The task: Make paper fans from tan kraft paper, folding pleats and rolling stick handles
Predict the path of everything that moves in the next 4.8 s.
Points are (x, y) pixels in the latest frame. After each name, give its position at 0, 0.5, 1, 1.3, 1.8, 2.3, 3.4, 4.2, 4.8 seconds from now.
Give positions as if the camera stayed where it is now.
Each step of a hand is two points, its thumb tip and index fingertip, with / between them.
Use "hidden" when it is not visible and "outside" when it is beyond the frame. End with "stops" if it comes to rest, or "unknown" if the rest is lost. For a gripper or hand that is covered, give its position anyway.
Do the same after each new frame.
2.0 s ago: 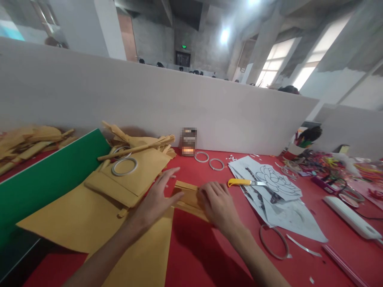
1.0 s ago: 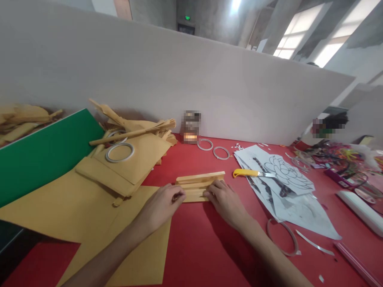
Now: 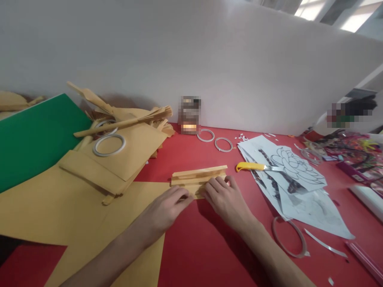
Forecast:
left hand: (185, 201)/(197, 200) (186, 202)/(195, 204) (173, 207)/(184, 209) (168, 204)/(172, 214) (193, 220)/(203, 194) (202, 216)/(206, 194) (208, 216)/(217, 193) (207, 215)/(218, 192) (193, 219)/(204, 196)
right hand: (206, 189)/(207, 195) (205, 202)/(199, 204) (207, 207)/(197, 202) (203, 208)/(196, 199) (206, 210)/(197, 203) (218, 202)/(208, 198) (224, 189)/(230, 196) (229, 203)/(216, 191) (211, 216)/(211, 195)

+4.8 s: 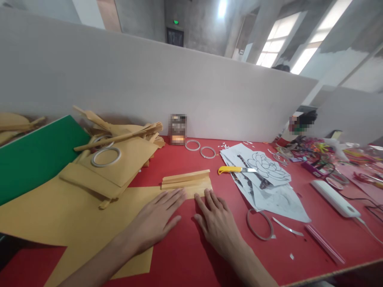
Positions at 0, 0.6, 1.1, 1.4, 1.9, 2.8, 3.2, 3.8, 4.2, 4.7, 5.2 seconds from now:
pleated tan kraft paper: (187, 185) (186, 187) (187, 187) (187, 186) (186, 182) (181, 195) (158, 177) (183, 202) stops
left hand: (180, 216)/(189, 195) (157, 219)/(169, 200) (150, 219)/(168, 204) (144, 221)/(166, 204) (155, 211)/(168, 206) (169, 184)/(176, 178) (163, 185)/(182, 181) (174, 218)/(176, 223) (170, 209)/(166, 221) (165, 214)/(155, 223) (156, 217)/(147, 226)
right hand: (196, 213)/(196, 195) (198, 213)/(197, 195) (207, 210)/(204, 195) (214, 209)/(211, 195) (195, 200)/(187, 195) (188, 180)/(179, 186) (185, 200)/(175, 200) (197, 217)/(193, 220) (195, 202)/(198, 210) (197, 205)/(198, 209) (174, 229)/(171, 223)

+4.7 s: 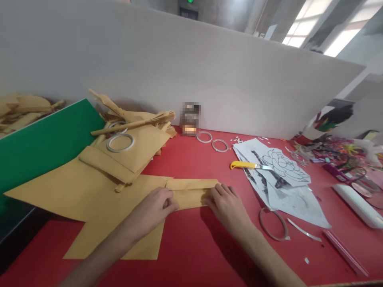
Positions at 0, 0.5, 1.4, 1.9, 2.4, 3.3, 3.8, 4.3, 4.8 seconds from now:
left hand: (177, 203)/(167, 210) (168, 205)/(159, 212) (167, 211)/(178, 211) (162, 218)/(174, 215) (196, 226)/(204, 201) (192, 225)/(205, 204) (199, 217)/(216, 201) (199, 217)/(215, 201) (196, 221)/(210, 202)
right hand: (207, 197)/(208, 201) (185, 217)/(182, 212) (189, 210)/(182, 209) (198, 215)/(189, 208) (208, 209)/(198, 206) (217, 196)/(222, 202) (217, 195)/(220, 200) (233, 210)/(218, 198) (220, 222)/(212, 201)

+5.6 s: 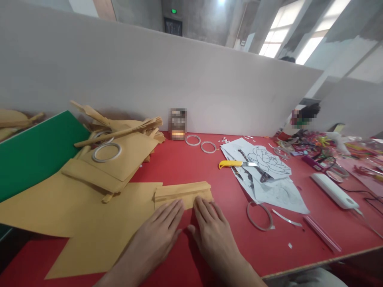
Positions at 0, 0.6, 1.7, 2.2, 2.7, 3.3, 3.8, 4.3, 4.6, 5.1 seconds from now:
pleated tan kraft paper: (183, 195) (183, 197) (190, 191) (189, 191) (178, 195) (181, 183) (189, 198) stops
left hand: (176, 226)/(187, 207) (175, 226)/(187, 207) (164, 219)/(174, 198) (156, 216)/(167, 201) (158, 205)/(166, 200) (150, 211)/(164, 202) (163, 213)/(170, 217) (170, 201)/(165, 209) (170, 201)/(157, 205) (168, 202)/(156, 207)
right hand: (188, 225)/(191, 203) (212, 217)/(207, 201) (194, 220)/(192, 199) (197, 210)/(192, 201) (193, 197)/(185, 198) (190, 200)/(179, 194) (189, 210)/(185, 215) (199, 199)/(201, 206) (202, 200)/(205, 207) (201, 203)/(207, 209)

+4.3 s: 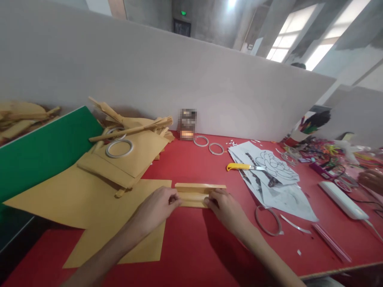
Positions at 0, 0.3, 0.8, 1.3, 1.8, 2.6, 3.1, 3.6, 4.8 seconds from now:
left hand: (180, 200)/(176, 207) (180, 199)/(168, 203) (179, 201)/(167, 204) (177, 199)/(168, 203) (202, 224)/(213, 202) (200, 224)/(212, 208) (200, 223)/(212, 208) (199, 223)/(211, 207) (175, 221)/(188, 204)
right hand: (208, 199)/(210, 207) (211, 200)/(214, 208) (210, 203)/(216, 210) (214, 204)/(222, 209) (215, 204)/(219, 209) (223, 204)/(228, 209) (222, 203)/(227, 209) (224, 202)/(227, 207) (206, 227)/(205, 207)

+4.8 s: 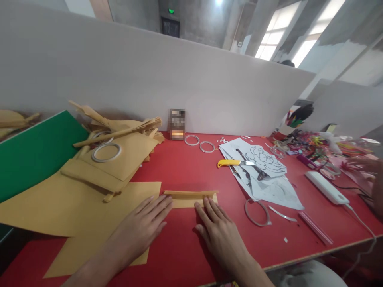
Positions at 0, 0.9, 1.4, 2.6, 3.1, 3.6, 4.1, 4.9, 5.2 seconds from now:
pleated tan kraft paper: (190, 199) (190, 199) (191, 200) (196, 181) (193, 180) (194, 180) (193, 179) (193, 182) (185, 181)
left hand: (166, 221)/(178, 204) (167, 203)/(167, 207) (168, 199)/(163, 206) (171, 186)/(167, 189) (167, 189)/(174, 190) (168, 189)/(174, 191) (168, 195)/(174, 197) (184, 203)/(193, 190) (177, 196)/(183, 193)
right hand: (197, 224)/(196, 204) (190, 223)/(192, 203) (193, 222)/(193, 204) (178, 187)/(177, 192) (178, 185)/(179, 189) (178, 185)/(179, 189) (181, 186)/(179, 191) (204, 198)/(195, 190) (203, 192)/(197, 189)

